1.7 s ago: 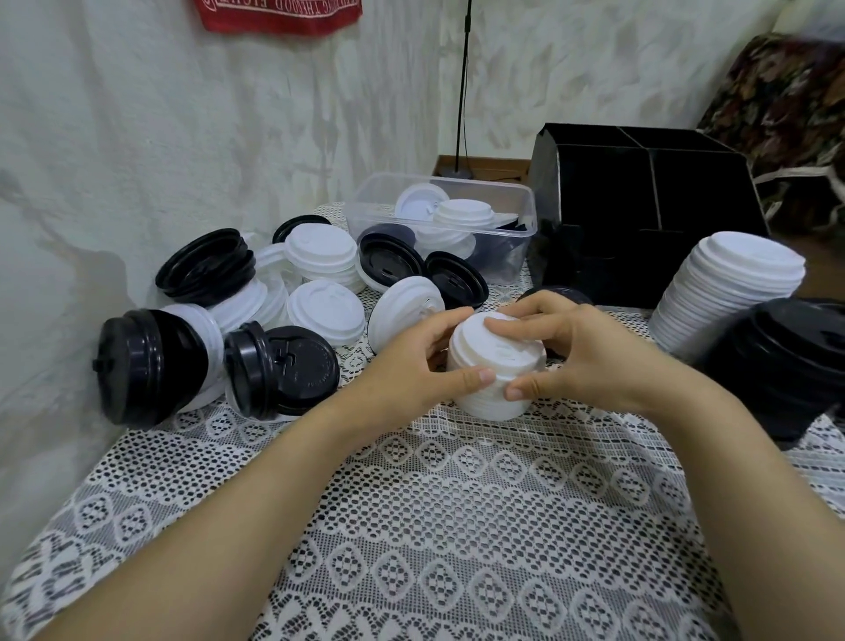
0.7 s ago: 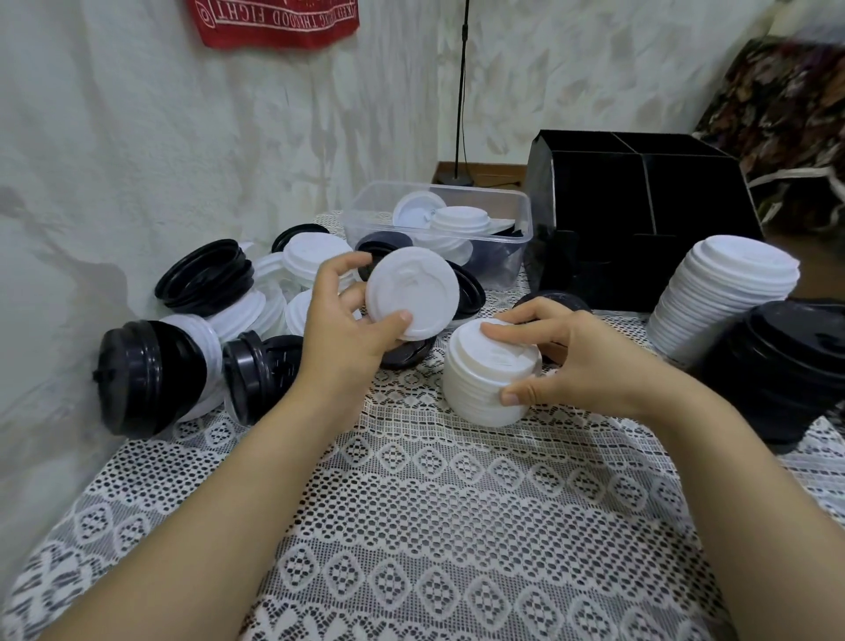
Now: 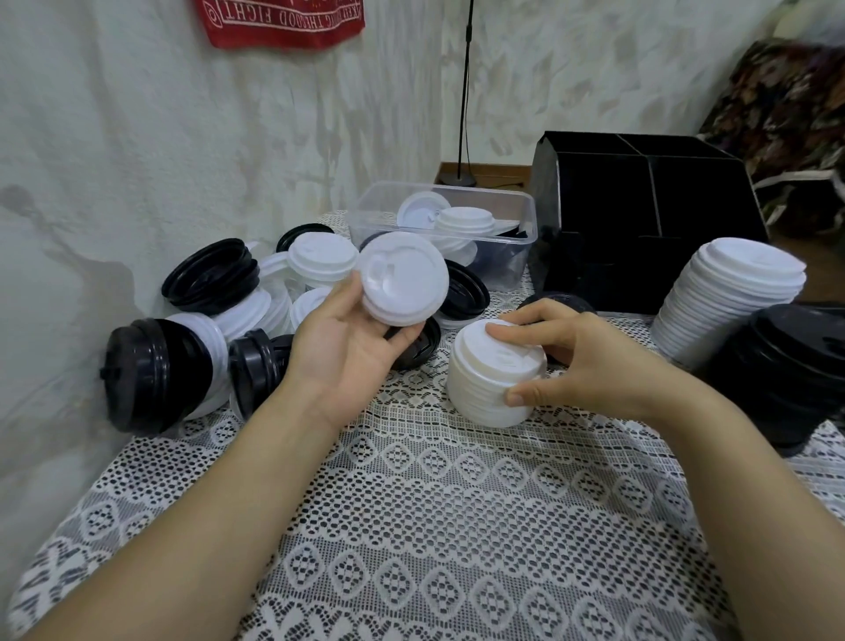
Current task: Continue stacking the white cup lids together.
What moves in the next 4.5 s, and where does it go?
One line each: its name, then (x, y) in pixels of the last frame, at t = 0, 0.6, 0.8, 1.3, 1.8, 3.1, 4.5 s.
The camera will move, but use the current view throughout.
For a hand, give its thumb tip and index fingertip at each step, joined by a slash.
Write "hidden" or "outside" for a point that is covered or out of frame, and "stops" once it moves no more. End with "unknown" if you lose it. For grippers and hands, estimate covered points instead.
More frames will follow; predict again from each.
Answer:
white cup lid: (401, 279) (444, 267) (462, 280) (493, 287) (502, 342) (497, 347) (497, 347)
white cup lid: (312, 311) (312, 311) (312, 311) (312, 311) (312, 311) (312, 311) (426, 297)
left hand: (368, 270)/(392, 256) (445, 325)/(432, 281) (461, 327)/(465, 299) (426, 316)/(439, 285) (466, 357)/(474, 295) (434, 333)/(446, 288) (429, 318)/(411, 246)
right hand: (505, 408)/(475, 335) (501, 399)/(480, 310) (478, 351)/(513, 228) (481, 332)/(516, 239) (511, 389)/(493, 298) (496, 406)/(500, 328) (483, 335)/(460, 302)

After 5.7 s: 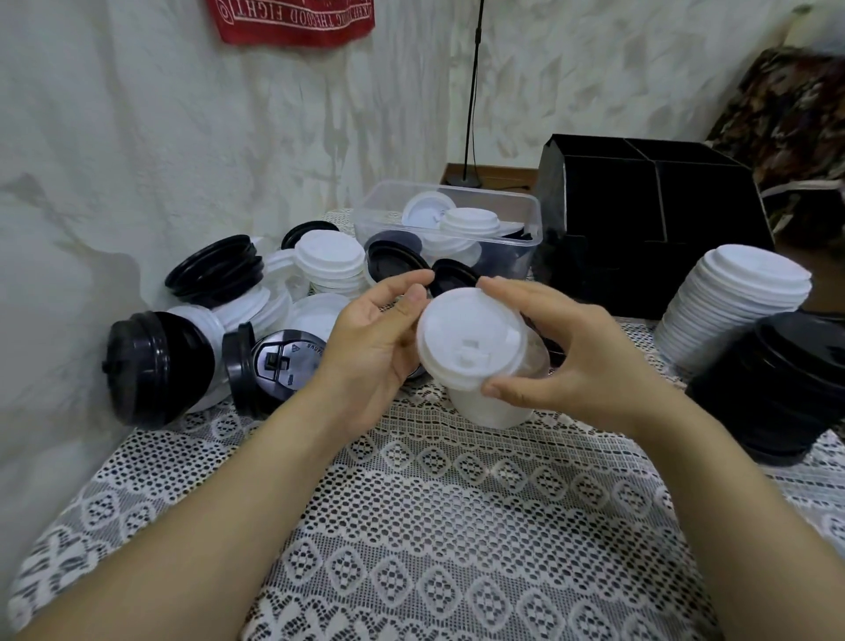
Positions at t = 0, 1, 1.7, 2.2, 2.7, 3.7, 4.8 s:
white cup lid: (471, 338) (503, 344) (501, 345) (501, 345) (501, 345) (501, 345) hidden
white cup lid: (318, 317) (318, 317) (345, 292) (363, 275) (433, 274) (523, 305) (505, 342)
left hand: (428, 289)/(437, 276) (486, 370)/(479, 306) (339, 331)/(342, 322) (355, 287)/(365, 290) (428, 312)/(440, 273) (445, 318)/(446, 282) (474, 353)/(486, 321)
right hand: (473, 404)/(475, 281) (519, 392)/(497, 311) (511, 395)/(493, 315) (512, 394)/(493, 315) (513, 393)/(492, 312) (504, 343)/(521, 260) (501, 384)/(484, 306)

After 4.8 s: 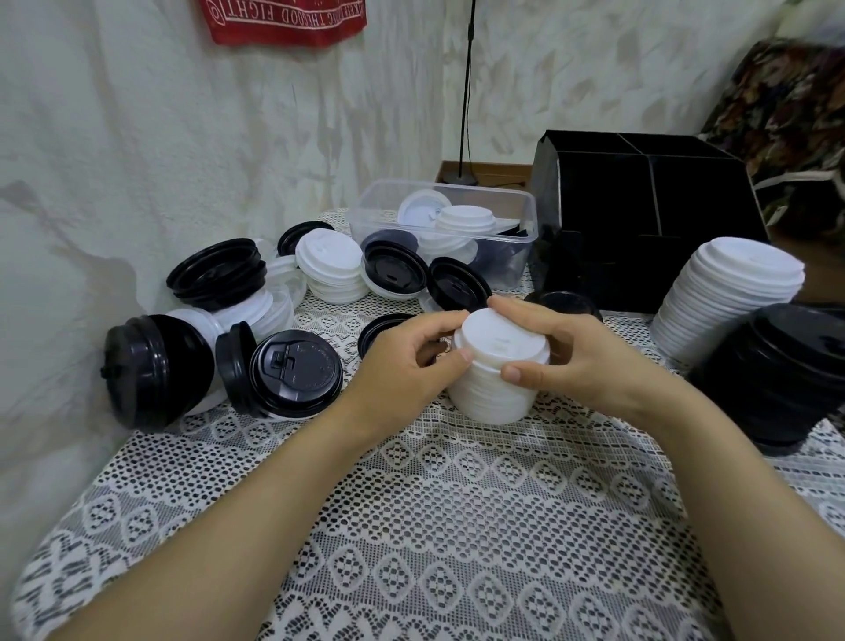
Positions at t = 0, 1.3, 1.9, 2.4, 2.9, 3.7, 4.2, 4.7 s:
white cup lid: (434, 304) (459, 304) (444, 267) (493, 288) (502, 326) (501, 334) stops
black cup lid: (458, 284) (442, 280) (469, 302) stops
left hand: (470, 349)/(483, 318) (434, 319)/(431, 329) (420, 286)/(416, 266) (452, 299)/(460, 267) (473, 331)/(477, 292) (478, 353)/(488, 308) (406, 322)/(412, 304) (416, 329)/(408, 302)
right hand: (498, 380)/(480, 302) (498, 377)/(480, 301) (497, 376)/(479, 299) (485, 341)/(513, 241) (504, 372)/(487, 294) (503, 381)/(480, 314) stops

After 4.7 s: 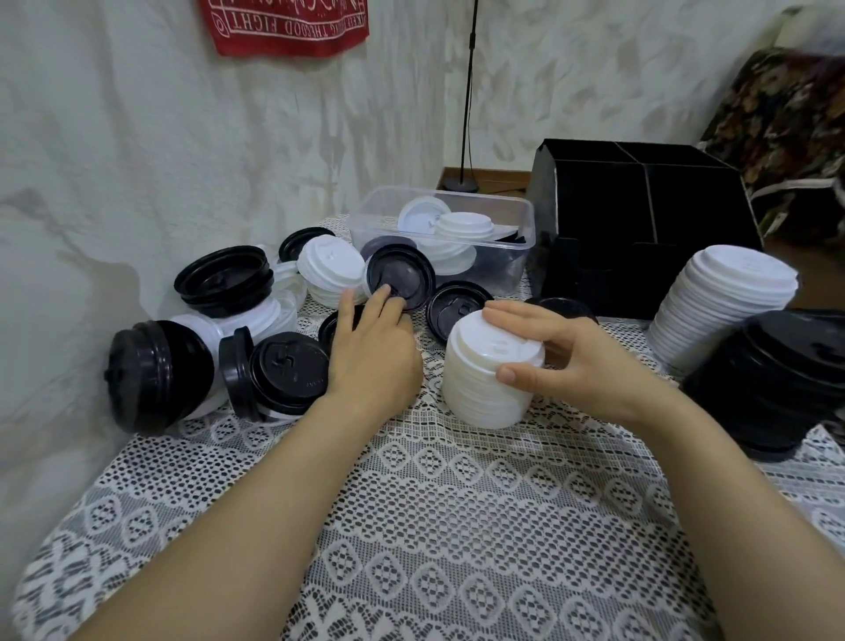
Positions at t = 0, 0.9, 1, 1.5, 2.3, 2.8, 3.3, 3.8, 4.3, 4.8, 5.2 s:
white cup lid: hidden (421, 303) (420, 301) (413, 313) (406, 316) (419, 321) (420, 293) (496, 336) stops
left hand: (414, 334)/(407, 307) (388, 324)/(383, 268) (404, 324)/(387, 265) (446, 341)/(414, 304) (434, 330)/(414, 292) (439, 340)/(419, 284) (446, 321)/(412, 255) (513, 366)/(494, 286) (511, 366)/(496, 301) (496, 358)/(490, 313) (465, 342)/(471, 306)
right hand: (497, 380)/(475, 315) (496, 379)/(475, 316) (496, 379)/(475, 316) (497, 379)/(474, 315) (499, 377)/(475, 316) (499, 376)/(475, 316) (495, 377)/(474, 314) (507, 372)/(494, 291) (518, 376)/(500, 305) (500, 371)/(481, 307) (499, 379)/(481, 316)

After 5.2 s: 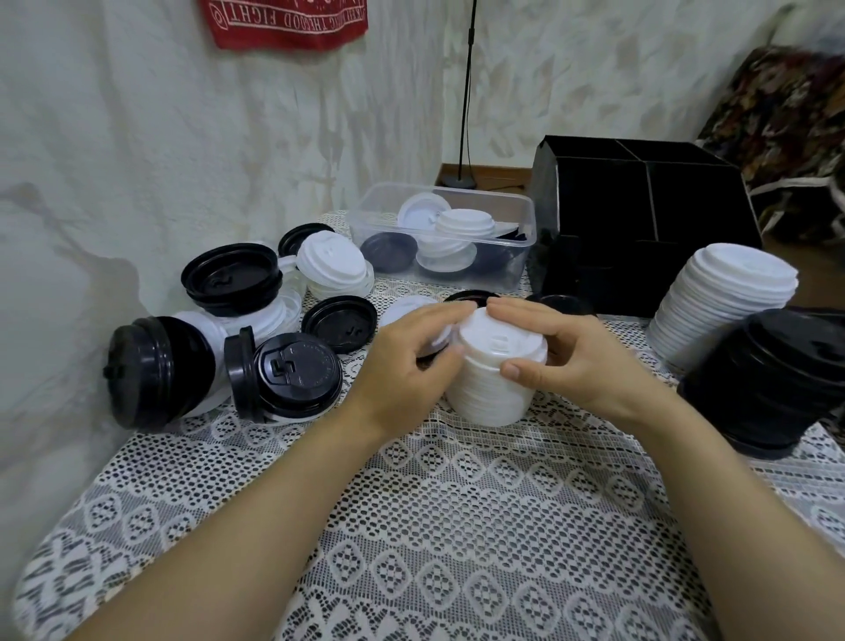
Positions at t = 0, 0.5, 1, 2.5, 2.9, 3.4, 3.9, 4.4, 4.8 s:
stack of white cup lids: (494, 374) (494, 374) (494, 374) (494, 374) (494, 374) (494, 374) (494, 371) (491, 372) (480, 411)
white cup lid: (411, 320) (418, 321) (423, 291) (500, 325) (501, 330) (500, 333) (498, 335) (496, 337) (486, 374)
black cup lid: (339, 324) (359, 304) (352, 286) (362, 292) stops
left hand: (466, 339)/(472, 303) (446, 336)/(401, 277) (452, 323)/(411, 252) (471, 348)/(474, 297) (479, 350)/(485, 307) (486, 354)/(492, 318) (484, 355)/(489, 320) (490, 353)/(488, 313) (468, 389)/(475, 337)
right hand: (501, 376)/(482, 313) (500, 372)/(481, 313) (496, 370)/(480, 310) (527, 359)/(505, 298) (513, 357)/(499, 312) (520, 373)/(497, 316) (517, 371)/(494, 319) (506, 385)/(495, 327) (491, 428)/(485, 355)

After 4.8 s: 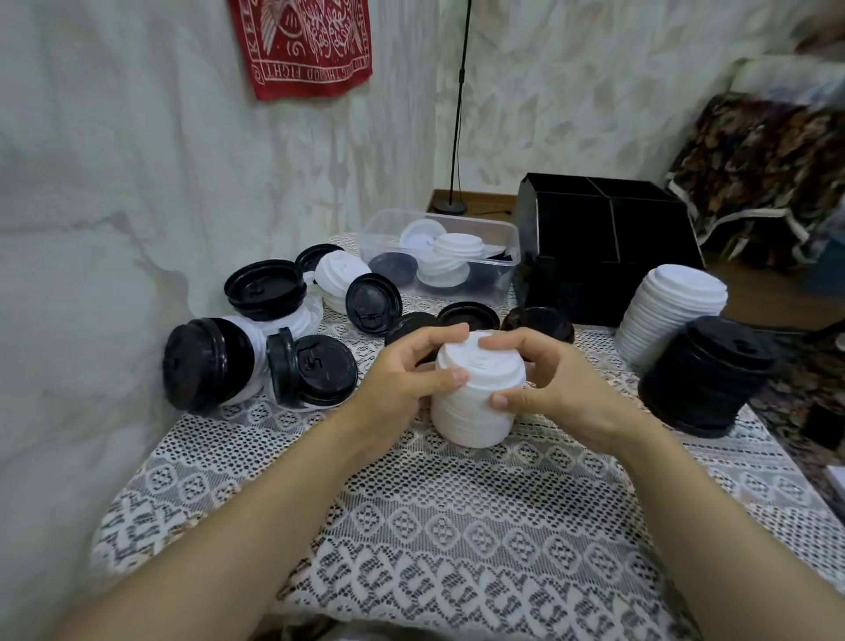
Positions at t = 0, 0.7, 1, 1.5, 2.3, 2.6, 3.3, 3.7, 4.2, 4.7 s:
stack of white cup lids: (475, 394) (423, 430) stops
white cup lid: (481, 361) (425, 397) stops
white cup lid: hidden hidden hidden hidden (386, 362) (382, 362) (380, 354) (377, 336) (351, 336) (327, 334)
black cup lid: (280, 366) (280, 366) (283, 367) (322, 344) (375, 326) (347, 340) hidden hidden hidden hidden
black cup lid with flip tab: (323, 367) (323, 367) (323, 367) (343, 368) hidden hidden hidden hidden hidden hidden
left hand: (465, 378)/(471, 338) (345, 394)/(347, 380) (319, 401)/(271, 354) (314, 385)/(326, 326) (352, 345)/(364, 304) (331, 360)/(316, 295) (376, 379)/(376, 381) (359, 355)/(362, 358) (363, 371)/(393, 328) (363, 347)/(364, 317)
right hand: (484, 409)/(478, 352) (415, 457)/(428, 367) stops

